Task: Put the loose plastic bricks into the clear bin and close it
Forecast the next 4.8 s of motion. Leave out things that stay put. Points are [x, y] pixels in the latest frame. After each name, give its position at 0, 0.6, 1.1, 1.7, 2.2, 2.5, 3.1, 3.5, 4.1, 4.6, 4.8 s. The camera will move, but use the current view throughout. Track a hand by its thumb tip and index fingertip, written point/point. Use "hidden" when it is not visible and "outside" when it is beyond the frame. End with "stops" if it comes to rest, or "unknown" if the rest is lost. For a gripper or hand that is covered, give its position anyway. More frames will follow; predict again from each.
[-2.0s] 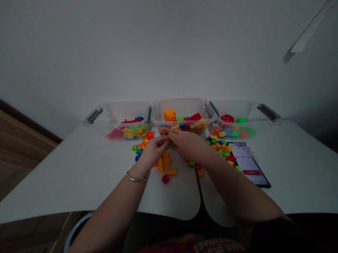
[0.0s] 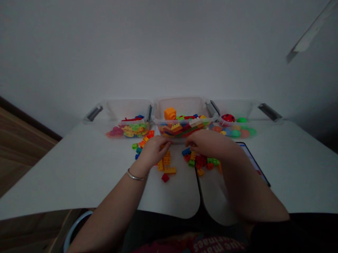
light blue brick: [186, 152] [182, 150] [195, 120] [199, 114] [206, 116] [201, 118] [205, 114] stops
short yellow brick: [193, 155] [193, 155] [193, 155] [193, 155] [193, 155] [193, 155] [193, 155] [190, 152] [185, 149] [180, 146] [190, 116]
left hand: [170, 143]/[172, 144] [170, 143]/[173, 144] [173, 146]/[175, 147] [176, 147]/[176, 148] [175, 147]/[175, 148] [174, 147]/[175, 147] [174, 146]/[175, 147] [173, 145]/[174, 145] stops
right hand: [193, 145]/[186, 148] [187, 147]/[185, 149] [197, 123]/[193, 114] [205, 115]/[195, 113] [210, 116]/[201, 116] [205, 118]/[197, 117] [195, 129]/[190, 131] [191, 149]/[192, 145] [188, 153]/[188, 150] [181, 144]/[173, 142] [193, 115]/[184, 102]

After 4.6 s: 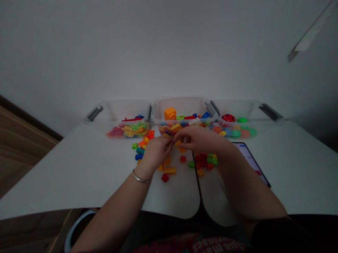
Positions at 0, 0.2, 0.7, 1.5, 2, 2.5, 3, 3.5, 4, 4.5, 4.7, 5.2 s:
short yellow brick: [180, 146] [190, 117] [189, 122] hidden hidden hidden hidden hidden hidden hidden hidden hidden
small red-orange brick: [183, 160] [183, 160] [183, 160] [182, 158] [176, 141] [173, 140] [201, 111] [205, 116] [201, 116] hidden hidden hidden
bright yellow brick: hidden hidden hidden hidden hidden hidden hidden hidden hidden [169, 160] [168, 152] [168, 142]
left hand: [171, 144]/[173, 143] [171, 144]/[172, 145] [172, 144]/[173, 146] [182, 161]/[185, 157] [175, 143]/[177, 140] [174, 142]/[174, 137] [172, 143]/[175, 140] [171, 149]/[172, 146] [172, 150]/[169, 152] [176, 148]/[170, 151] [171, 141]/[166, 145] [166, 133]/[160, 138]
right hand: [181, 145]/[173, 143] [193, 116]/[184, 103] [191, 119]/[189, 121] [192, 116]/[187, 113] [181, 131]/[180, 132] [174, 139]/[173, 137] [205, 112]/[199, 110] [209, 113]/[206, 114] [206, 116]/[200, 112] [202, 116]/[194, 114] [188, 126]/[183, 126] [168, 145]/[168, 141]

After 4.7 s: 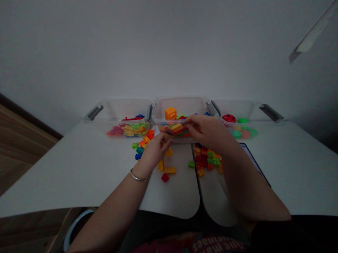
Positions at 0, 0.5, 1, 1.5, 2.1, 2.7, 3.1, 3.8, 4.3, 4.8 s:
bright yellow brick: [168, 152] [168, 142] [174, 138] [204, 110] [186, 120] stops
yellow brick: hidden hidden hidden [165, 145] [165, 145] [165, 145] [168, 148] [188, 128] [206, 111] [202, 116]
left hand: [171, 140]/[166, 144] [166, 132]/[160, 138] [170, 136]/[165, 136] [161, 137]/[163, 137] [161, 142]/[157, 141] [161, 145]/[161, 140] [163, 147]/[163, 146] [171, 145]/[170, 145] [158, 139]/[155, 137] [159, 144]/[156, 144]
right hand: [189, 126]/[184, 125] [168, 144]/[169, 141] [177, 142]/[174, 136] [207, 108]/[203, 106] [190, 117]/[188, 115] [191, 117]/[186, 114] [171, 147]/[171, 147] [173, 144]/[172, 144] [209, 112]/[204, 111] [202, 119]/[196, 117]

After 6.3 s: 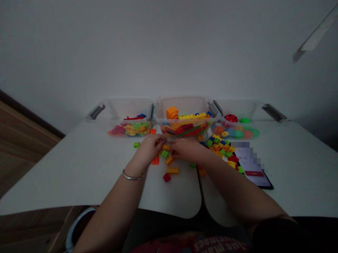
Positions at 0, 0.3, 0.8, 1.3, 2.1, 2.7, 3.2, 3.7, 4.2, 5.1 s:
long golden yellow brick: [170, 160] [173, 157] [181, 135] [207, 113] [200, 114] [199, 112] [197, 112] [197, 112] [197, 112] hidden
orange-yellow brick: hidden hidden hidden hidden hidden [166, 146] [169, 136] [170, 137] [205, 113] [203, 118]
left hand: [163, 142]/[166, 142] [161, 141]/[162, 141] [161, 145]/[164, 144] [161, 145]/[164, 144] [161, 146]/[165, 144] [162, 147]/[165, 144] [164, 139]/[165, 138] [166, 140]/[166, 140] [152, 135]/[152, 133] [158, 140]/[156, 131]
right hand: [174, 154]/[172, 156] [178, 153]/[175, 154] [189, 134]/[181, 133] [215, 116]/[208, 111] [204, 119]/[198, 113] [201, 119]/[196, 113] [179, 130]/[174, 128] [174, 138]/[169, 136] [214, 113]/[206, 110] [207, 116]/[204, 121]

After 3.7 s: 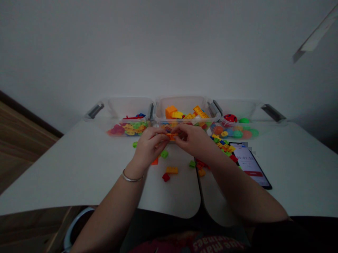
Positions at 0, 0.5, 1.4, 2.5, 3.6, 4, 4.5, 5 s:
orange-yellow brick: [171, 137] [207, 112] [204, 117] hidden hidden hidden hidden hidden
bright orange brick: [153, 132] [153, 132] hidden [154, 140] [172, 147] [192, 118] [208, 113] [198, 115]
left hand: [167, 140]/[167, 139] [152, 134]/[152, 132] [159, 140]/[156, 131] [156, 141]/[156, 141] [174, 146]/[171, 138] [161, 134]/[161, 135] [151, 138]/[144, 140] [158, 145]/[154, 145]
right hand: [175, 138]/[170, 135] [216, 113]/[208, 110] [208, 116]/[205, 121] [207, 113]/[199, 111] [174, 149]/[166, 145] [193, 122]/[190, 115] [210, 115]/[206, 110] [204, 116]/[201, 109]

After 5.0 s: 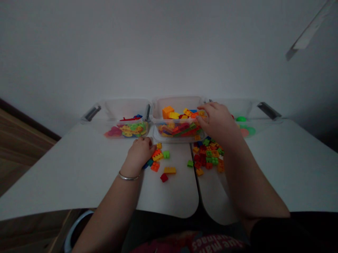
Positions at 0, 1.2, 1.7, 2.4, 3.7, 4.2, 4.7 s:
lime green square brick: [166, 155] [171, 152] [172, 153] [200, 111] hidden hidden hidden
dark blue brick: hidden [144, 165] [144, 165] [153, 153] [158, 154] [160, 151] [163, 144]
long teal brick: [149, 163] [150, 162] [150, 162] [156, 157] [162, 154] [165, 153] [165, 156]
left hand: [155, 146]/[152, 146] [157, 142]/[157, 145] [154, 154]/[147, 152] [156, 157]/[155, 151] [155, 160]/[156, 154] [161, 158]/[162, 149] [164, 149]/[164, 139]
right hand: [198, 116]/[196, 109] [174, 150]/[169, 149] [174, 149]/[170, 153] [199, 113]/[199, 109] [200, 115]/[198, 110] [170, 150]/[167, 147] [165, 145]/[163, 138]

